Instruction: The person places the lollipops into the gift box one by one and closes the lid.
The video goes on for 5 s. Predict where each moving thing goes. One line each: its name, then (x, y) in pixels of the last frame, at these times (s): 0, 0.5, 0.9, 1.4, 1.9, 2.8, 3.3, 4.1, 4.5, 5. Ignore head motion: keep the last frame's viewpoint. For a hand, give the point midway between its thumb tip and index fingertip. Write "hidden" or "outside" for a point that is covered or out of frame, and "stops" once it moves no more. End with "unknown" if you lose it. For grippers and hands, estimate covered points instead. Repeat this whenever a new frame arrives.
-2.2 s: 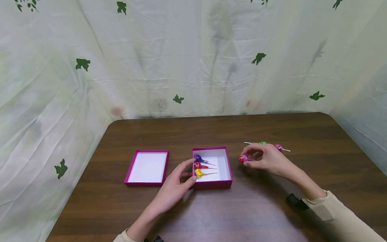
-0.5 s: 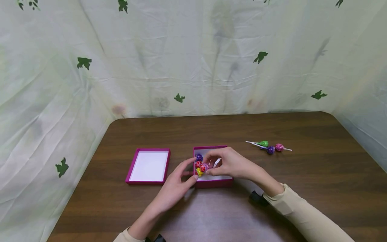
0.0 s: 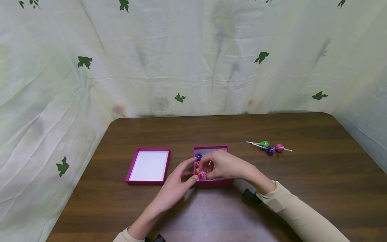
right hand: (198, 176) (195, 179) (195, 179) (196, 179) (195, 175) (217, 159) (241, 151) (268, 142) (275, 143) (272, 147)

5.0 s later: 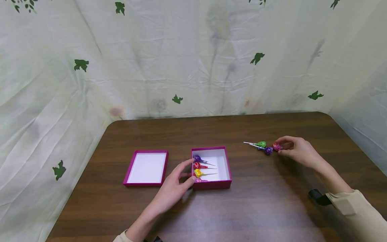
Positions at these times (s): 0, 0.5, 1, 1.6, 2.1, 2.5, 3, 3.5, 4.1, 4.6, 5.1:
pink and red wrapped lollipop: (276, 147) (276, 148) (276, 149) (276, 147) (270, 148) (262, 151) (249, 153) (232, 153) (215, 155) (209, 155) (205, 158)
right hand: (270, 147) (268, 149) (267, 150) (267, 148) (261, 149) (254, 153) (243, 156) (226, 157) (208, 156) (203, 158) (199, 160)

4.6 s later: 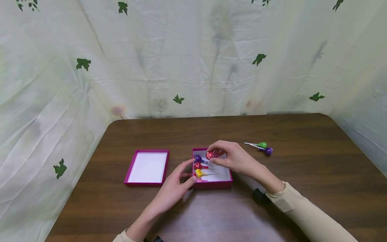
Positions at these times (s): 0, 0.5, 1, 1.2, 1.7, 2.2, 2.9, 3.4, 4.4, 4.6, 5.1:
pink and red wrapped lollipop: (210, 155) (206, 158) (205, 160) (205, 162) stops
right hand: (204, 158) (200, 160) (199, 161) (199, 163) (199, 163) (200, 162) (218, 147) (245, 139) (255, 146) (255, 147) (255, 154)

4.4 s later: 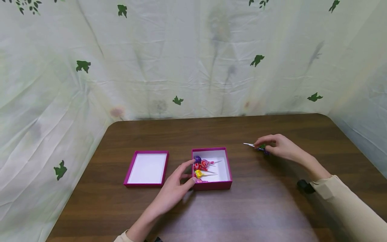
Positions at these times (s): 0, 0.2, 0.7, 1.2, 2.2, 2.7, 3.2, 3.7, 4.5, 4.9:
purple-wrapped lollipop: (266, 152) (266, 152) (262, 156) (258, 155) (257, 154) (256, 149) (249, 149) (242, 151) (227, 154) (219, 156)
green-wrapped lollipop: (262, 147) (262, 147) (264, 152) (264, 155) stops
right hand: (254, 146) (254, 147) (254, 154) (252, 157) (250, 155) (250, 151) (242, 151) (236, 153) (221, 156) (212, 158)

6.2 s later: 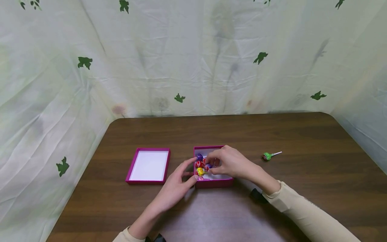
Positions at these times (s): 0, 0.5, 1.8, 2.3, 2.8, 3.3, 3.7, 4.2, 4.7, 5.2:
green-wrapped lollipop: (267, 157) (267, 157) (267, 157) (267, 157) (267, 157) (267, 156) (267, 157) (264, 156) (261, 155) (254, 156)
right hand: (201, 169) (202, 169) (208, 161) (236, 155) (257, 154) (260, 156) (260, 158) (258, 158) (255, 158) (248, 159)

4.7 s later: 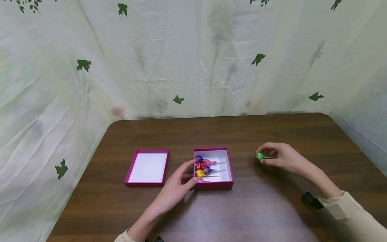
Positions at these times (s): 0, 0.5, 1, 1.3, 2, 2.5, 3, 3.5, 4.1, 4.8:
green-wrapped lollipop: (259, 156) (252, 157) (241, 159) (233, 161) (214, 165) (211, 171) (209, 176) (207, 178) stops
right hand: (253, 159) (247, 159) (236, 161) (228, 163) (208, 168) (205, 174) (204, 178) (206, 176) (206, 170) (209, 167)

